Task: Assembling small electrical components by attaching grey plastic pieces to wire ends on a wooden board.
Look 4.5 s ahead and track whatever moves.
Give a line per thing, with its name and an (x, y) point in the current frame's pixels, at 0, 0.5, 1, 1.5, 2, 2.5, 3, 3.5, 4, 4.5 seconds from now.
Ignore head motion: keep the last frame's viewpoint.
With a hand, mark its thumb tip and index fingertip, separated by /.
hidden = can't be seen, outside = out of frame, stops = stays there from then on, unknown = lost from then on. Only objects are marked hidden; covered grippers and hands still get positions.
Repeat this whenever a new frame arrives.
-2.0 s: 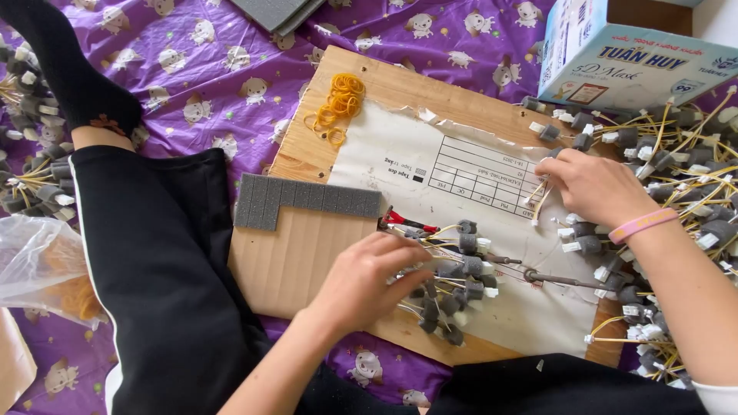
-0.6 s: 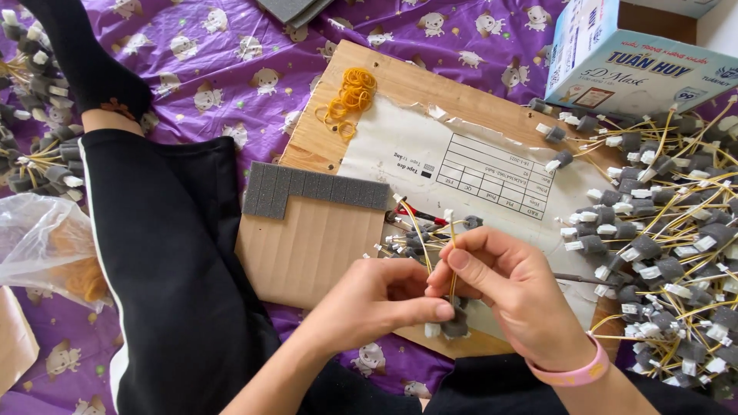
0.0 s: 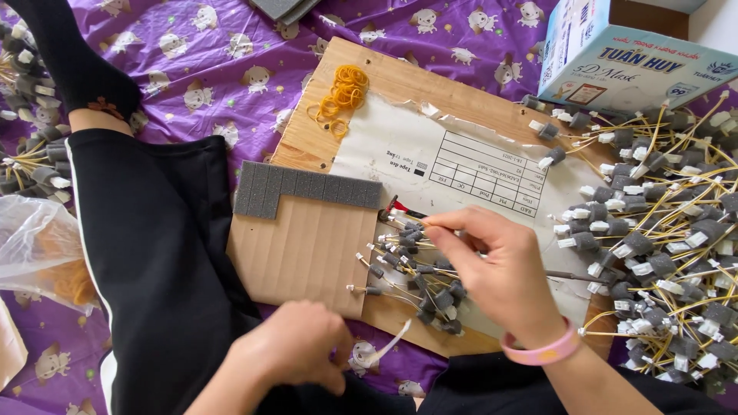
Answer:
yellow wire with white connectors and grey foam: (436, 225) (417, 216) (417, 216) (418, 217) stops
yellow wire with white connectors and grey foam: (386, 347) (373, 357) stops
small grey foam piece: (271, 206) (271, 206) (266, 205) (266, 203) (262, 202) (272, 221) (393, 232) (405, 223) stops
left hand: (336, 390)/(339, 369) (298, 256)/(292, 249) (269, 218)/(268, 194) (276, 215)/(265, 194) (244, 212)/(263, 194) (266, 209)/(283, 221) (393, 242)/(384, 232) (408, 233)/(388, 229) (410, 229)/(388, 230) (413, 215)/(382, 234)
right hand: (429, 235)/(422, 228) (413, 217)/(411, 217) (425, 231)/(413, 208) (424, 231)/(411, 207) (424, 233)/(412, 209) (425, 233)/(415, 211) (426, 230)/(413, 214) (430, 230)/(415, 215) stops

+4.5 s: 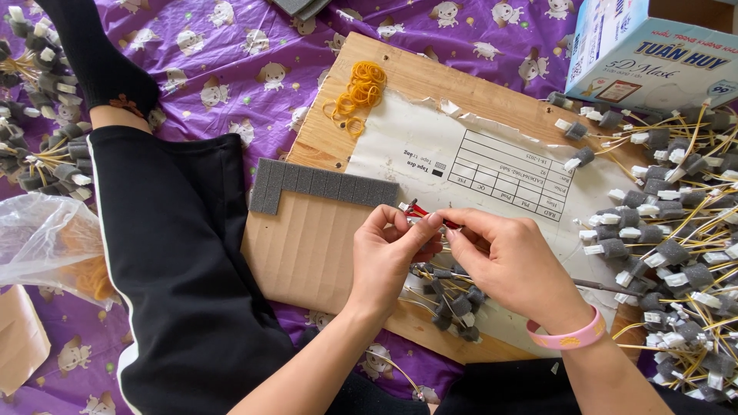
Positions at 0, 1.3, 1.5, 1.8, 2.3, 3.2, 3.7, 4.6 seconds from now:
yellow wire with white connectors and grey foam: (443, 224) (438, 240) (438, 236) (440, 234) (434, 237) (435, 239) (421, 252) (429, 258)
small grey foam piece: (430, 224) (422, 247) (423, 241) (426, 236) (418, 238) (420, 240) (406, 254) (416, 260)
left hand: (433, 218)/(400, 236) (415, 245)/(415, 231) (384, 213)/(409, 227) (349, 204)/(416, 272) (401, 240)/(413, 274) (420, 254)/(419, 249) (373, 202)/(414, 227) (423, 290)/(425, 238)
right hand: (454, 237)/(437, 222) (445, 246)/(443, 241) (451, 240)/(445, 242) (446, 245)/(448, 240) (440, 251)/(437, 239) (447, 243)/(441, 247) (436, 258)/(426, 257) (451, 264)/(437, 262)

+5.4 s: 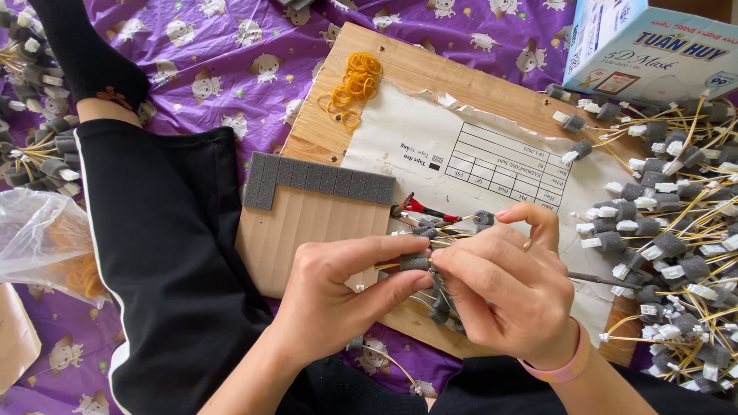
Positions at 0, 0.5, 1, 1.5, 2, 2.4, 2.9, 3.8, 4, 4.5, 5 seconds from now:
yellow wire with white connectors and grey foam: (429, 261) (430, 262) (429, 244) (438, 240) hidden hidden hidden hidden hidden hidden hidden
yellow wire with white connectors and grey foam: (386, 356) (386, 356) (386, 356) (378, 359) (430, 312) (423, 218) (438, 217) (436, 217) (437, 218) stops
small grey foam piece: (415, 262) (415, 263) (415, 244) (426, 237) hidden hidden hidden hidden hidden hidden hidden
small grey foam piece: (265, 196) (265, 196) (265, 196) (265, 196) (265, 196) (265, 196) (265, 196) (262, 192) (253, 197) (344, 243) (425, 229)
left hand: (428, 283)/(423, 244) (428, 285)/(419, 227) (409, 262)/(414, 230) (400, 366)/(397, 371) (433, 319)/(421, 325) (404, 201)/(406, 199) (370, 193)/(370, 197) (244, 204)/(269, 181) (237, 215)/(270, 179) (337, 226)/(356, 236) (421, 233)/(403, 225)
right hand: (450, 256)/(435, 264) (448, 256)/(437, 268) (435, 245)/(435, 253) (437, 250)/(440, 245) (437, 274)/(415, 252) (435, 237)/(418, 210) (448, 228)/(425, 204) (452, 229)/(426, 205) (454, 229)/(426, 205) (444, 231)/(434, 205) (450, 226)/(432, 205)

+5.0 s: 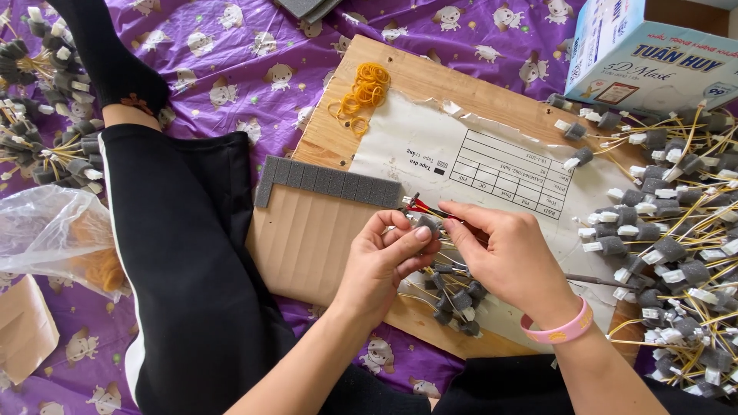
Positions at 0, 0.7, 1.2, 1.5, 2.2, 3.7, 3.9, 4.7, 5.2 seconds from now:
yellow wire with white connectors and grey foam: (444, 217) (444, 217) (444, 218) (444, 220) (444, 219) (438, 270) (440, 271) (445, 274) (437, 270)
small grey foam piece: (428, 227) (434, 223) (434, 222) (435, 220) (432, 219) (424, 261) (427, 262) (432, 272) (424, 263)
left hand: (424, 231)/(407, 224) (432, 227)/(410, 222) (431, 225)/(409, 220) (433, 219)/(410, 220) (437, 210)/(409, 218) (415, 253)/(431, 276) (410, 248)/(436, 267) (429, 285)/(434, 245) (414, 270)/(428, 240)
right hand: (452, 224)/(435, 204) (455, 225)/(436, 206) (456, 224)/(435, 207) (456, 221)/(436, 205) (458, 230)/(437, 210) (440, 281)/(438, 280) (444, 278)/(438, 280) (448, 271)/(446, 275) (443, 276)/(439, 277)

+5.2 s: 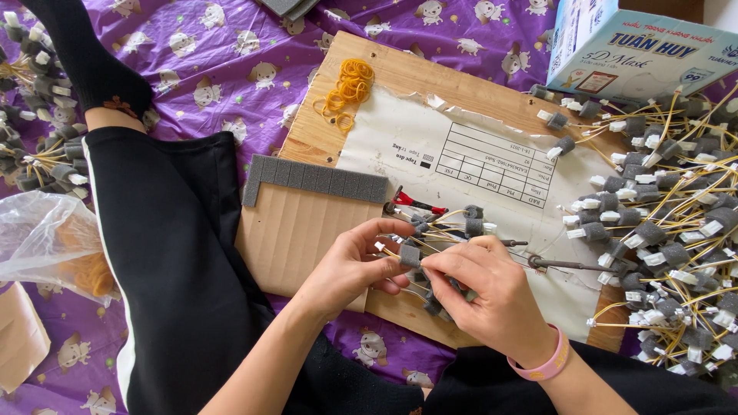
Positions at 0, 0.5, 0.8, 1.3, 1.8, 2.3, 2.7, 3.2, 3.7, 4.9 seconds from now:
left hand: (402, 264)/(415, 233) (385, 225)/(407, 233) (401, 240)/(423, 246) (419, 279)/(430, 253) (417, 281)/(413, 263) (415, 271)/(419, 256) (414, 273)/(418, 251) (416, 273)/(420, 252) (418, 275)/(417, 256) (422, 273)/(430, 257)

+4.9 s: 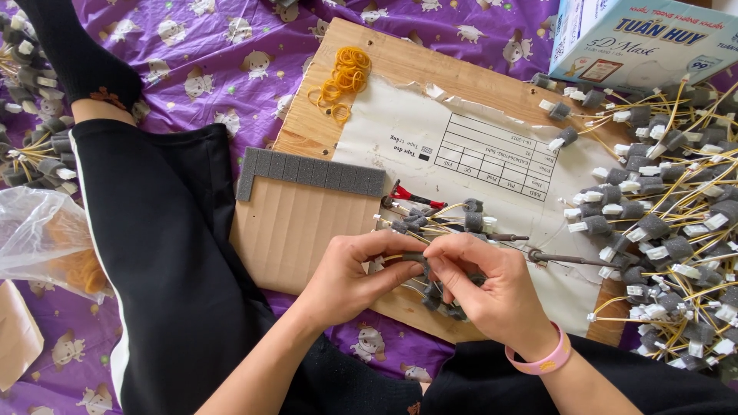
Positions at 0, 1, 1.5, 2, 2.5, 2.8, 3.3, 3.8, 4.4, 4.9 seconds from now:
yellow wire with white connectors and grey foam: (427, 261) (442, 212) (441, 211) (448, 210) hidden hidden hidden hidden hidden hidden
yellow wire with white connectors and grey foam: hidden (664, 187) (636, 138) (478, 213) (437, 203) (426, 198) stops
small grey foam piece: (414, 258) (422, 212) (418, 212) (418, 210) hidden hidden hidden hidden hidden hidden
small grey foam piece: (244, 189) (244, 189) (244, 189) (244, 189) (244, 189) (244, 189) (244, 189) (245, 185) (243, 182) (224, 174)
left hand: (420, 268)/(429, 252) (417, 228)/(419, 217) (395, 219)/(403, 215) (416, 231)/(413, 193) (406, 191)/(408, 183) (393, 183)/(393, 190) (364, 179)/(369, 183) (252, 211)/(252, 163) (226, 190)/(254, 167) (221, 189)/(247, 174)
right hand: (432, 265)/(427, 263) (646, 185)/(668, 201) (663, 156)/(642, 183) (492, 230)/(473, 217) (445, 204)/(438, 196) (430, 203)/(421, 195) stops

